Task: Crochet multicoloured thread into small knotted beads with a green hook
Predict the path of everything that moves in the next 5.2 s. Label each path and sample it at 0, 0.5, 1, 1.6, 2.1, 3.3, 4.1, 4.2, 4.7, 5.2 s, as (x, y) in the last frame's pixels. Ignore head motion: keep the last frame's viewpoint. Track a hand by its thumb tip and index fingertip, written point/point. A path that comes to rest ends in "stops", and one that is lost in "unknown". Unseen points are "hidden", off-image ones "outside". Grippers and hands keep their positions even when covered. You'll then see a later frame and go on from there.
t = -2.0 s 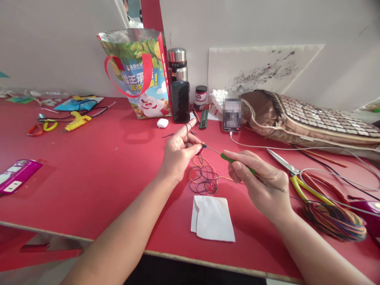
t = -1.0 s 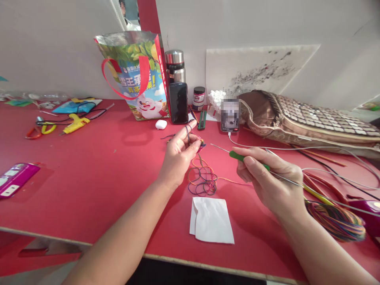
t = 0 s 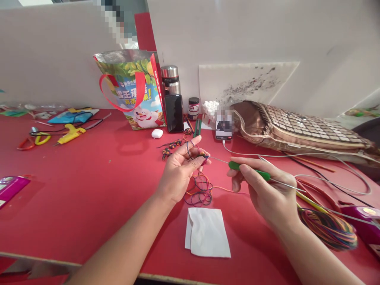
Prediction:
left hand: (208, 156)/(203, 139) (209, 158)/(204, 142) (209, 159)/(204, 142) (209, 159)/(205, 142) (209, 159)/(206, 142) (210, 159)/(205, 144) (211, 159)/(208, 145) (212, 159)/(209, 147) (214, 159)/(212, 153) (213, 156)/(213, 153)
right hand: (241, 166)/(233, 161) (240, 168)/(233, 163) (240, 168)/(233, 163) (239, 168)/(233, 162) (236, 172)/(231, 164) (237, 170)/(231, 165) (240, 170)/(234, 165) stops

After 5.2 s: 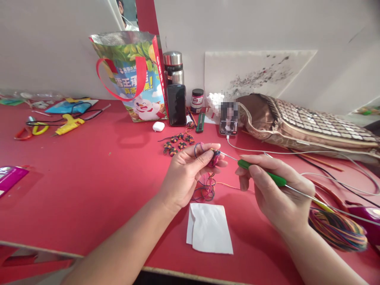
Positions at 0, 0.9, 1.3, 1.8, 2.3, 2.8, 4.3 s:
green-handled crochet hook: (262, 173) (262, 174) (264, 174) (264, 173) (264, 170) (264, 170) (252, 167)
left hand: (220, 151)/(220, 148) (223, 152)/(221, 150) (224, 153)/(223, 153) (222, 154)/(226, 157) (222, 154)/(228, 153) (219, 153)/(225, 149) (223, 158)/(221, 145)
right hand: (249, 167)/(242, 160) (249, 170)/(245, 163) (250, 169)/(246, 164) (251, 168)/(250, 165) (254, 165)/(249, 159) (253, 165)/(248, 160) (247, 163)/(238, 155)

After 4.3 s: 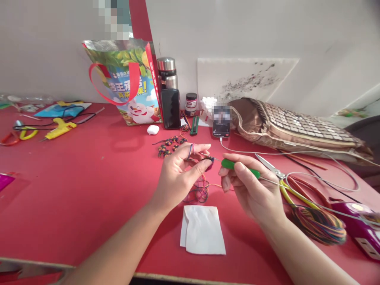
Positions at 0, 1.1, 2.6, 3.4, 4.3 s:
green-handled crochet hook: (240, 169) (239, 169) (234, 171) (225, 167) (240, 174)
multicoloured thread with crocheted bead: (208, 162) (209, 162) (210, 167) (201, 166) (211, 166)
left hand: (214, 160)/(212, 148) (212, 158)/(210, 150) (219, 158)/(213, 156) (212, 155)/(206, 155) (221, 166)/(215, 154)
right hand: (235, 165)/(227, 158) (231, 167)/(225, 159) (221, 170)/(218, 155) (200, 186)/(203, 193) (234, 174)/(228, 160)

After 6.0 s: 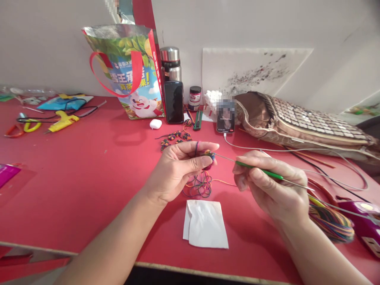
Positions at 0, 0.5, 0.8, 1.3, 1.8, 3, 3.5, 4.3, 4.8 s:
green-handled crochet hook: (259, 170) (261, 173) (261, 176) (262, 174) (248, 162) (241, 163) (249, 174) (238, 154) (240, 156)
multicoloured thread with crocheted bead: (208, 158) (207, 161) (205, 167) (209, 169) (212, 158) (207, 159) (217, 167) (222, 166) (216, 167)
left hand: (219, 158)/(215, 146) (215, 161)/(220, 154) (211, 168)/(222, 162) (213, 169)/(225, 163) (229, 163)/(214, 156) (219, 162)/(207, 164) (229, 166)/(214, 171) (218, 156)/(205, 178) (217, 155)/(208, 174)
right hand: (249, 172)/(244, 159) (253, 176)/(246, 164) (252, 179)/(243, 169) (258, 176)/(246, 169) (244, 157)/(235, 156) (238, 161)/(229, 154) (231, 169)/(235, 166) (226, 161)/(230, 174) (212, 172)/(216, 182)

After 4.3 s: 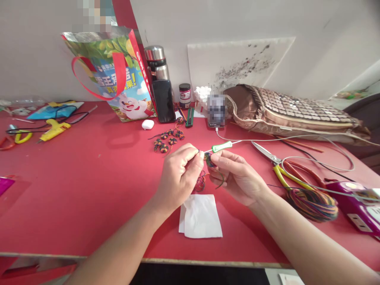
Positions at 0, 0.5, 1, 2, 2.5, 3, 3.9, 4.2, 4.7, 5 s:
green-handled crochet hook: (222, 146) (225, 149) (225, 149) (233, 158) (244, 161) (240, 160) (234, 159) (232, 159) (235, 159) (236, 165)
left hand: (204, 151)/(193, 172) (204, 149)/(196, 168) (205, 155)/(201, 172) (209, 150)/(199, 170) (218, 157)/(210, 159) (218, 163)/(215, 143) (212, 163)/(212, 141) (214, 165)/(219, 149) (214, 160)/(212, 144) (218, 167)/(217, 149)
right hand: (211, 154)/(218, 167) (200, 167)/(205, 176) (208, 162)/(209, 164) (229, 146)/(214, 142) (229, 152)/(222, 150) (226, 151)/(220, 152) (223, 149)/(215, 152) (224, 148)/(216, 152) (224, 148)/(218, 154) (211, 167)/(216, 159)

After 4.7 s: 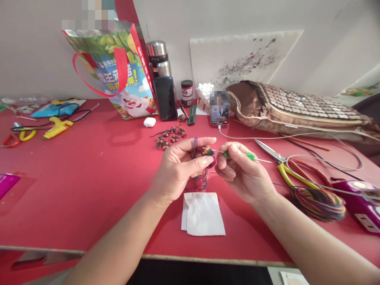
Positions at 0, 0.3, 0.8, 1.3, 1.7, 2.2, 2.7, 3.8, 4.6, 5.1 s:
green-handled crochet hook: (239, 156) (240, 163) (247, 164) (241, 159) (240, 157) (233, 154) stops
multicoloured thread with crocheted bead: (208, 156) (211, 160) (217, 167) (218, 166) (215, 162) (212, 161) (211, 158) (211, 152) stops
left hand: (217, 158)/(215, 141) (221, 165)/(220, 146) (222, 163)/(222, 146) (222, 162)/(220, 144) (217, 158)/(215, 141) (216, 159)/(212, 141) (214, 152)/(211, 142) (212, 152)/(208, 140) (213, 156)/(205, 141) (208, 151)/(205, 141)
right hand: (228, 145)/(221, 151) (214, 164)/(219, 157) (219, 158)/(223, 162) (224, 155)/(225, 161) (223, 153)/(224, 155) (219, 151)/(218, 153) (213, 155)/(218, 154) (215, 150)/(221, 151) stops

